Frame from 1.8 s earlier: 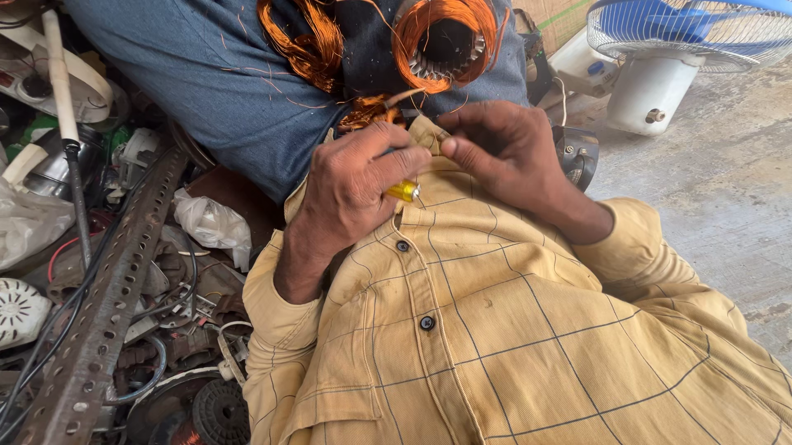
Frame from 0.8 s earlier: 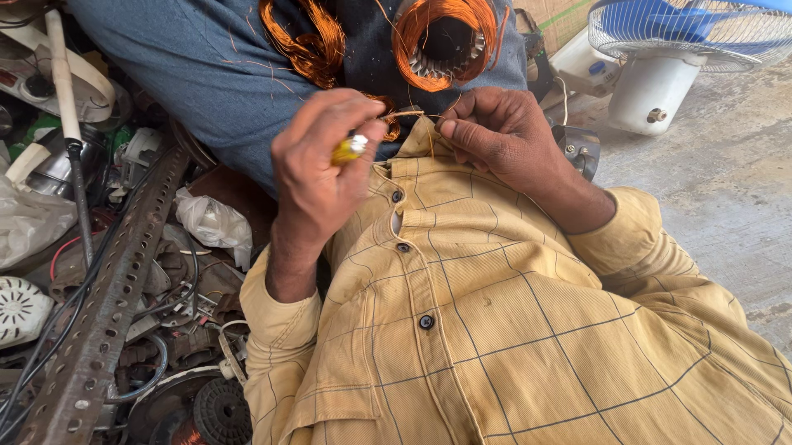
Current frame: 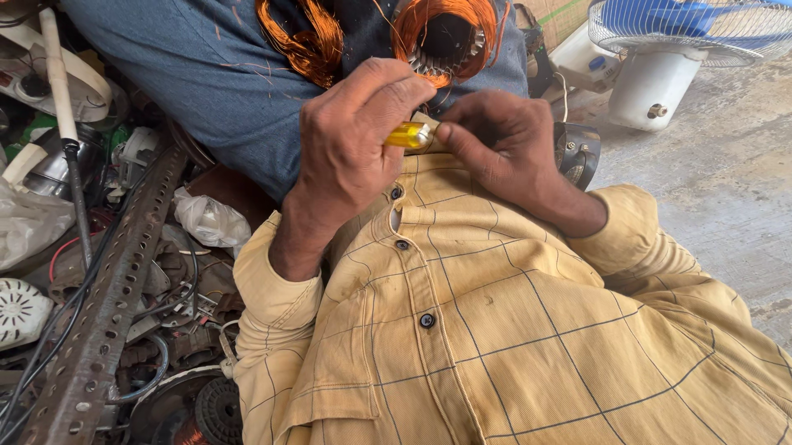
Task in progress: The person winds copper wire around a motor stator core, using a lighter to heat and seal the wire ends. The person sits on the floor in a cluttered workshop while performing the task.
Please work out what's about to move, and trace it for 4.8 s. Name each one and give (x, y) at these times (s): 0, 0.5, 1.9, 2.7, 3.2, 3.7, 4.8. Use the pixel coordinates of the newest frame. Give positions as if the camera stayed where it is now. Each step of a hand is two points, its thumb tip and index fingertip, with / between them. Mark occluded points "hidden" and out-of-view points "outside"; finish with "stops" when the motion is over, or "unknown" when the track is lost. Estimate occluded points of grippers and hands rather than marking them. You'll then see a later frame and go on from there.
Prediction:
yellow-handled screwdriver: (408, 135) (371, 128) (366, 123) (351, 122) (366, 135) (392, 149) (377, 105)
left hand: (400, 105)/(424, 79) (392, 93)/(399, 79) (401, 83)/(404, 72) (394, 83)/(388, 63) (398, 90)/(394, 70) (398, 110)/(414, 78) (402, 97)/(391, 86)
right hand: (444, 125)/(445, 118) (433, 117)/(434, 123) (447, 150)/(442, 129) (453, 119)/(463, 111) (441, 128)/(441, 120) (446, 136)/(450, 122) (465, 122)/(468, 112)

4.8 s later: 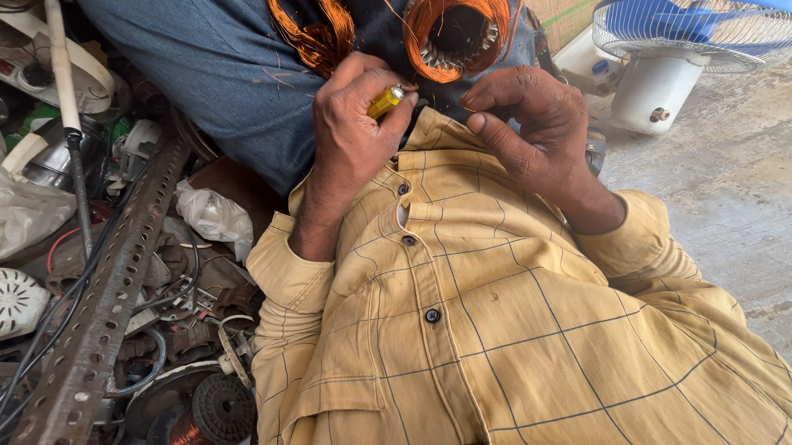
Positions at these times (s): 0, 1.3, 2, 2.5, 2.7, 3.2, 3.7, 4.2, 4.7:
yellow-handled screwdriver: (385, 101) (311, 171) (257, 180) (343, 144) (343, 145) (313, 174) (337, 171) (296, 108) (277, 84)
small tangled copper wire bundle: hidden (336, 115) (336, 115) (336, 115) (342, 114) (339, 155) (375, 156) (390, 164) (459, 147)
large looped copper wire coil: (314, 33) (314, 33) (314, 33) (314, 33) (314, 33) (314, 33) (314, 33) (314, 33) (304, 53)
left hand: (410, 94)/(400, 83) (316, 179)/(308, 172) (290, 170)/(276, 140) (353, 150)/(337, 115) (353, 149)/(337, 108) (341, 185)/(329, 155) (391, 179)/(369, 146) (329, 91)/(301, 61) (309, 78)/(294, 50)
right hand: (473, 120)/(477, 109) (424, 136)/(424, 107) (415, 134)/(409, 142) (414, 141)/(409, 128) (408, 139)/(400, 118) (424, 132)/(422, 132) (391, 190)/(384, 128) (409, 179)/(399, 135) (475, 153)/(448, 126)

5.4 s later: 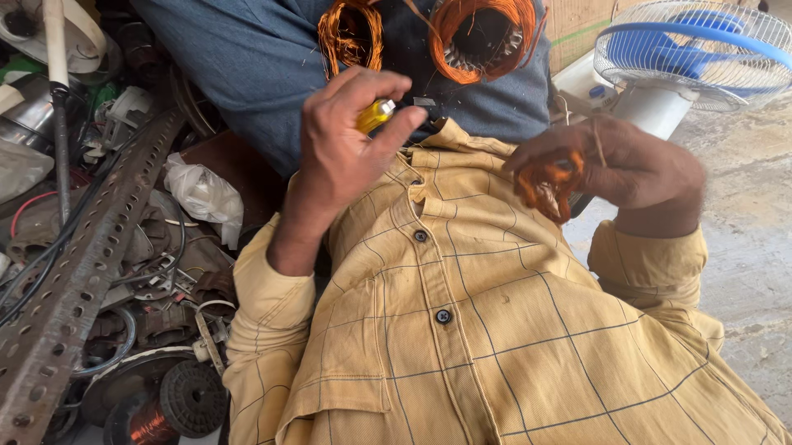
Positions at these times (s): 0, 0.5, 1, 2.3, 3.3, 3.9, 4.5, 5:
yellow-handled screwdriver: (375, 115) (363, 81) (383, 97) (438, 229) (227, 150) (383, 128) (290, 139) (252, 159)
small tangled copper wire bundle: (548, 182) (544, 174) (509, 128) (540, 129) (611, 80) (551, 99) (509, 58) (492, 62)
left hand: (420, 107)/(404, 84) (416, 87)/(411, 88) (432, 106)/(422, 105) (464, 230)/(452, 221) (255, 157)/(245, 149) (424, 125)/(398, 84) (333, 125)/(326, 114) (295, 146)/(283, 142)
right hand: (576, 175)/(518, 160) (557, 172)/(516, 149) (517, 135)/(515, 98) (537, 142)/(531, 120) (602, 104)/(621, 60) (564, 101)/(574, 66) (539, 51)/(531, 54) (528, 57)/(515, 58)

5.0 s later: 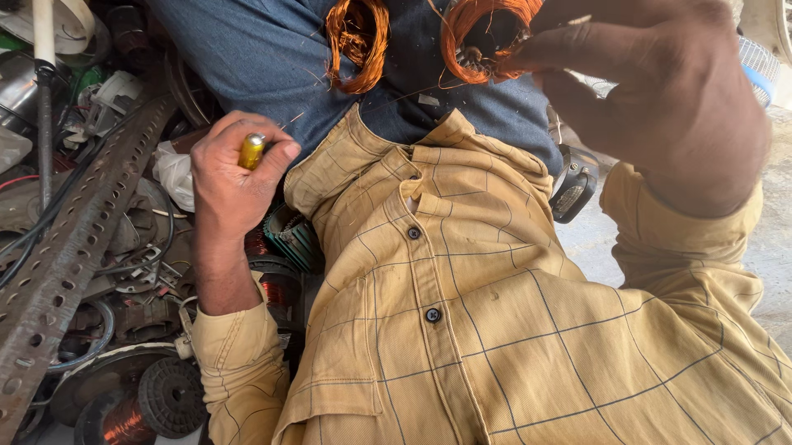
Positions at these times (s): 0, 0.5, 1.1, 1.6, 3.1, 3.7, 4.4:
yellow-handled screwdriver: (251, 151) (391, 119) (446, 150) (440, 148) (427, 112) (430, 106) (420, 82)
small tangled copper wire bundle: (507, 59) (489, 60) (496, 37) (527, 29) (474, 78) (490, 76) (479, 135)
left hand: (296, 139)/(283, 135) (422, 101)/(412, 81) (445, 102)/(459, 82) (444, 107)/(456, 83) (454, 80)/(457, 62) (448, 75)/(458, 54) (452, 58)/(453, 43)
right hand: (539, 58)/(527, 58) (527, 58)/(501, 63) (528, 51)/(514, 39) (546, 66)/(511, 49) (484, 47)/(488, 24) (467, 135)/(506, 44) (480, 170)/(504, 142)

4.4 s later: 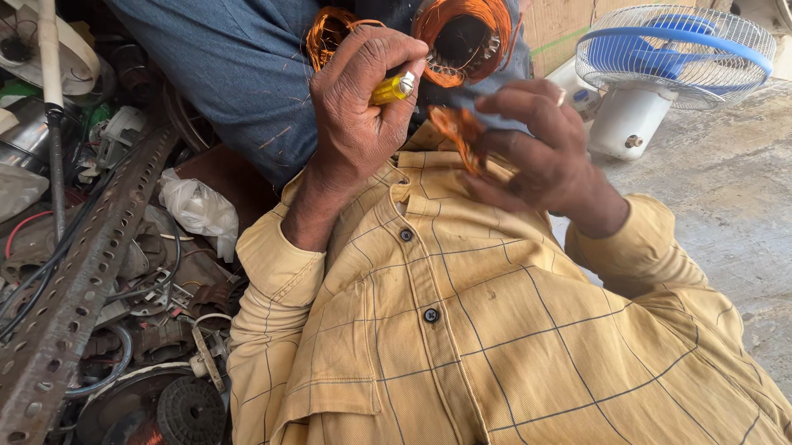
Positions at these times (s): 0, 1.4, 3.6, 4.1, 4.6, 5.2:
yellow-handled screwdriver: (392, 88) (381, 91) (329, 107) (298, 148) (234, 146) (244, 92)
motor stator with copper windings: (462, 40) (462, 40) hidden (480, 41) (476, 41) (468, 35)
small tangled copper wire bundle: (458, 133) (370, 165) (256, 79) (264, 98) (320, 99) (320, 99)
left hand: (421, 62)/(419, 47) (405, 73)/(397, 24) (333, 113)/(326, 92) (319, 156)/(312, 130) (276, 128)/(265, 92) (255, 92)/(249, 59)
right hand: (464, 168)/(484, 139) (477, 108)/(482, 90) unknown

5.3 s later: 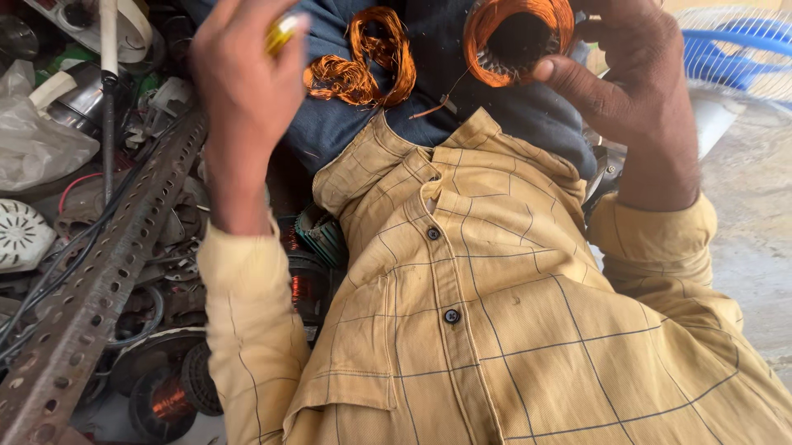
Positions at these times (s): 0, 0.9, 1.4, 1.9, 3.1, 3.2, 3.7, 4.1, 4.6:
yellow-handled screwdriver: (282, 33) (266, 90) (97, 116) (553, 41) (510, 28) (505, 29) (505, 41) (492, 50) (452, 47)
motor stator with copper windings: (519, 37) (523, 37) (515, 38) (572, 36) (549, 60) (545, 68) (542, 79) (522, 80) (497, 80)
large looped copper wire coil: (381, 54) (292, 88) (301, 102) stops
left hand: (315, 40)/(303, 24) (308, 115)/(285, 91) (167, 95)/(156, 85) (544, 39)/outside (529, 38)/outside (527, 28)/outside (534, 33)/outside (513, 43)/(529, 8) (480, 48)/(478, 19)
right hand: (542, 72)/(558, 3) (545, 51)/outside (565, 55)/(568, 10) (590, 58)/outside (549, 54)/outside (535, 55)/(531, 12) (522, 67)/(528, 7) (530, 55)/(505, 13) (509, 73)/(492, 15)

